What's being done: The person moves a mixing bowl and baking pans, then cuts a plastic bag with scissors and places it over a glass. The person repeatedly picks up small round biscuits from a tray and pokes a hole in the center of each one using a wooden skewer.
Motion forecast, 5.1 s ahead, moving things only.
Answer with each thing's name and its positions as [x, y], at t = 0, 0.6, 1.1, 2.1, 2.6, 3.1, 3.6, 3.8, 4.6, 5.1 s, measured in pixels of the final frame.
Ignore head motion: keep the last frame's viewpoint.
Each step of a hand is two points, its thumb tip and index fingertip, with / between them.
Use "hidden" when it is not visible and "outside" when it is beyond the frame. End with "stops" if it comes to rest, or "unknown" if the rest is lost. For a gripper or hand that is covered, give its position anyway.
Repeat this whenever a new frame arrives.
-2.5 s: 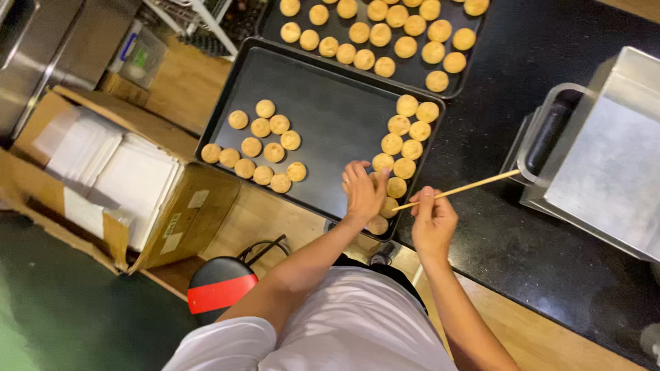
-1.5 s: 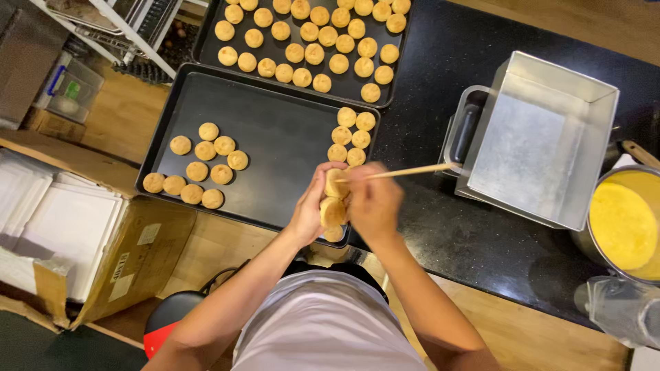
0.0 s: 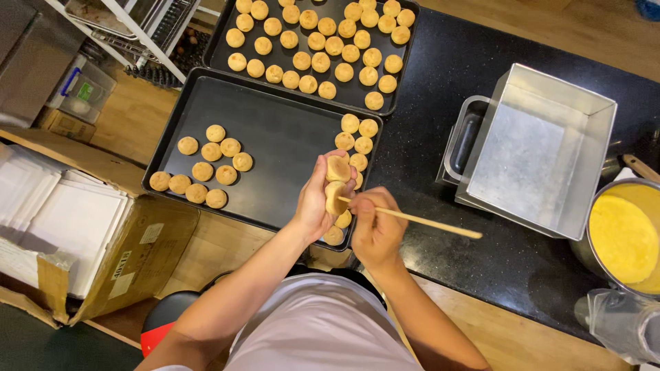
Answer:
wooden skewer: [410, 217] [401, 179] [389, 186] [383, 181] [381, 175] [375, 173] [386, 175] [388, 182] [395, 151] [383, 190]
small round biscuit: [336, 198] [336, 199] [328, 212] [307, 244] stops
small round biscuit: [337, 169] [337, 170] [293, 185] [311, 238] stops
small round biscuit: [217, 198] [217, 198] [217, 198] [217, 180] [251, 189] [310, 205] [317, 203] [324, 208] [334, 205] [324, 195]
small round biscuit: [226, 175] [226, 175] [226, 175] [227, 165] [257, 168] [308, 173] [314, 171] [321, 176] [334, 177] [327, 168]
left hand: [319, 156]/[343, 154] [324, 161]/[341, 156] [301, 185]/[293, 180] [251, 184]/[226, 161] [279, 167]/[277, 160] [301, 162]/[324, 155] [310, 163]/[330, 155] [318, 165]/[338, 157] [327, 161]/[344, 157] [311, 155]/[335, 150]
right hand: [360, 195]/[353, 200] [362, 186]/[350, 196] [355, 188]/[349, 198] [353, 189]/[350, 198] [348, 183]/[344, 191] [331, 164]/[328, 173] [346, 167]/[341, 174] [343, 171]/[341, 177] [352, 159]/[345, 165] [336, 185]/[333, 189]

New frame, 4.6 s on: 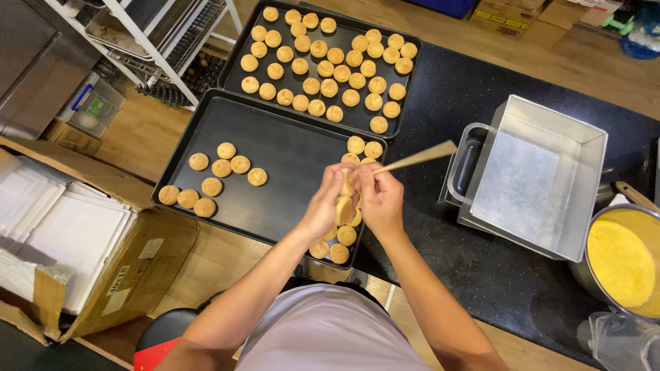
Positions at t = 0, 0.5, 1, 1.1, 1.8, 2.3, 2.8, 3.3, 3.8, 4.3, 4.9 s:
wooden skewer: [402, 163] [391, 198] [375, 218] [384, 178] [401, 187] [395, 184] [409, 168] [388, 155] [413, 155] [464, 192] [422, 210]
small round biscuit: [344, 210] [334, 201] [336, 195] [339, 200] [316, 211] [304, 216] stops
small round biscuit: [346, 182] [339, 174] [335, 170] [338, 176] [313, 190] [311, 200] stops
small round biscuit: [257, 176] [257, 176] [257, 176] [257, 176] [257, 176] [259, 143] [316, 174] [345, 187] [350, 197] [350, 192] [354, 198]
small round biscuit: [240, 164] [240, 164] [240, 164] [240, 164] [240, 164] [279, 157] [317, 151] [350, 152] [360, 165] [366, 165] [379, 169]
left hand: [337, 170]/[353, 168] [321, 165]/[344, 161] [324, 164]/[335, 157] [328, 167]/[337, 161] [323, 194]/[320, 177] [273, 155]/[251, 138] [303, 143]/[320, 144] [336, 146]/[353, 144] [338, 156]/[358, 154] [340, 155]/[361, 154] [350, 162]/[365, 159]
right hand: [361, 169]/[354, 174] [346, 192]/[343, 195] [350, 193]/[344, 202] [353, 186]/[345, 197] [371, 185]/[363, 193] [369, 183]/[360, 192] [373, 158]/[364, 165] [360, 150]/[356, 156] [374, 154]/[363, 165] [415, 177]/[400, 185] [383, 193]/[380, 195]

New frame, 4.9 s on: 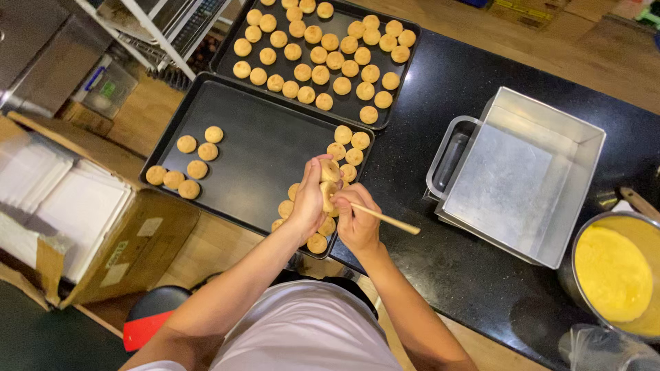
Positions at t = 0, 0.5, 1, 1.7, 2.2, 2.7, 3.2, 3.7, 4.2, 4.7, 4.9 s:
wooden skewer: [376, 214] [365, 171] [369, 174] [344, 145] [333, 132] [367, 151] [393, 180] [376, 177] [381, 141] [377, 171] [352, 149]
small round biscuit: [328, 196] [296, 186] stops
small round biscuit: [329, 170] [333, 175] [312, 159] [303, 169] stops
small round biscuit: [207, 151] [207, 151] [207, 151] [243, 157] [285, 164] [298, 174] [300, 183] [309, 193] [317, 193] stops
small round biscuit: [213, 134] [213, 134] [213, 134] [249, 135] [292, 136] [309, 145] [308, 152] [317, 162] stops
left hand: [313, 161]/[331, 157] [322, 161]/[334, 159] [317, 156]/[306, 144] [251, 117]/[252, 117] [283, 119]/[307, 123] [290, 131]/[314, 135] [295, 136]/[323, 140] [302, 146]/[327, 149] [314, 151]/[330, 150] [312, 150]/[333, 152] [319, 156]/[336, 155]
right hand: [337, 195]/[335, 196] [342, 178]/[337, 186] [343, 168]/[334, 179] [314, 147]/[309, 157] [300, 121]/[297, 126] [326, 135]/[320, 144] [339, 151]/[331, 156] [333, 153]/[327, 159] [339, 147]/[330, 158] [337, 151]/[329, 159] [328, 150]/[327, 156]

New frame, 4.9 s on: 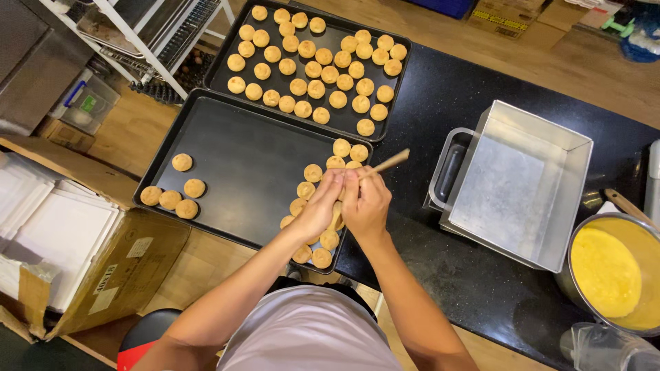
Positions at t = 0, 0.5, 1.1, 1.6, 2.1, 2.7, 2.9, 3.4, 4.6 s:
wooden skewer: [375, 170] [395, 167] [383, 188] [358, 175] [337, 184] [352, 157] [339, 168] [378, 174] [350, 157]
small round biscuit: [336, 214] [330, 212] [311, 193] [308, 189] [310, 179] [311, 177] [314, 179] hidden [315, 150]
small round biscuit: [338, 183] [336, 189] [312, 167] [311, 160] [312, 152] [315, 149] [319, 149] [313, 125] [322, 136]
left hand: [337, 175]/[353, 174] [328, 175]/[348, 173] [298, 155]/[322, 157] [299, 150]/[319, 150] [300, 143]/[319, 145] [304, 137]/[321, 143] [307, 139]/[324, 146] [320, 120]/[306, 122] [249, 165]/[245, 162]
right hand: [352, 172]/[349, 177] [361, 170]/[354, 178] [338, 180]/[329, 187] [321, 175]/[317, 177] [311, 171]/[309, 172] [320, 160]/[317, 165] [317, 162]/[315, 164] [350, 170]/[345, 175] [316, 165]/[313, 174]

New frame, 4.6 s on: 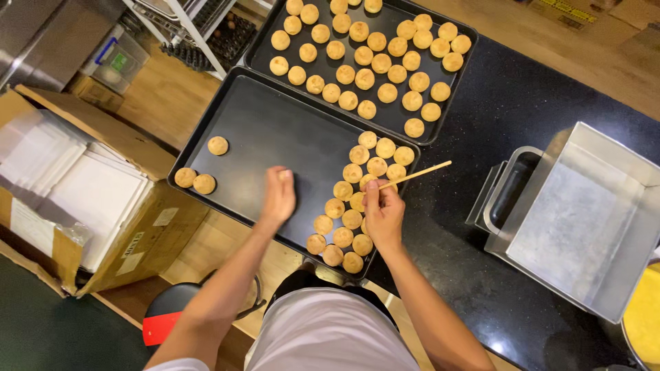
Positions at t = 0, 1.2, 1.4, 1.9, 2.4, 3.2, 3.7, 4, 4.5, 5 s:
wooden skewer: [407, 177] [423, 190] [436, 215] [418, 234] [393, 223] [407, 183] [397, 184] [408, 175] [466, 197] [484, 214]
small round biscuit: hidden hidden [370, 235] [361, 227] [330, 229] [296, 232] stops
small round biscuit: hidden hidden [374, 201] [364, 194] [354, 193] [306, 214] stops
small round biscuit: [204, 183] [204, 183] [204, 183] [204, 183] [204, 183] [204, 183] [266, 184] [312, 184] [354, 217] [368, 230]
small round biscuit: [218, 145] [218, 145] [218, 145] [218, 145] [218, 145] [218, 145] [273, 154] [313, 161] [363, 185] [379, 196]
left hand: [289, 167]/[283, 161] [370, 190]/[381, 184] [364, 186]/[384, 185] [347, 176]/[370, 175] [345, 182]/[355, 175] [255, 176]/[227, 164] [239, 139]/[224, 134] [300, 151]/[316, 148] [348, 169]/[375, 168] [366, 182]/[390, 181]
right hand: [369, 182]/[364, 189] [391, 195]/[389, 196] [390, 198]/[386, 200] [376, 225]/[373, 227] [365, 222]/[364, 222] [369, 188]/[365, 195] [361, 189]/[358, 195] [368, 173]/[362, 182] [411, 181]/[402, 185] [423, 191]/[414, 193]

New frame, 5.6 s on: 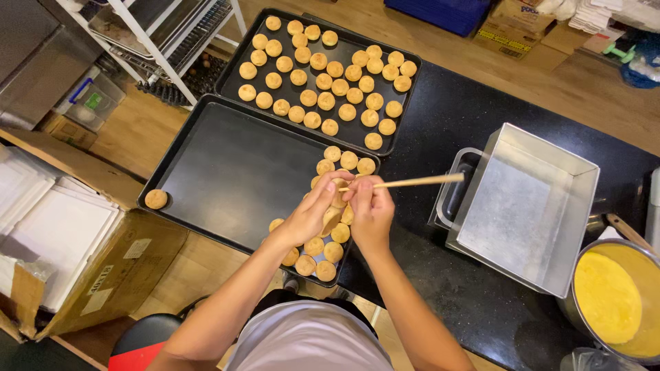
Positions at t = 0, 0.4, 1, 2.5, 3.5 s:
wooden skewer: [402, 183] [401, 187] [374, 178] [385, 187] [344, 166]
small round biscuit: [329, 221] [326, 214] [321, 202] [286, 200] hidden
small round biscuit: [338, 193] [333, 189] [320, 177] [294, 184] hidden
small round biscuit: [156, 199] [156, 199] [156, 199] [156, 199] [294, 157]
left hand: [334, 182]/[353, 178] [320, 172]/[344, 171] [302, 169]/[322, 160] [257, 183]/[241, 174] [296, 145]/[317, 156]
right hand: [364, 179]/[354, 185] [368, 180]/[357, 184] [338, 191]/[333, 201] [353, 188]/[347, 198] [309, 158]/[308, 160]

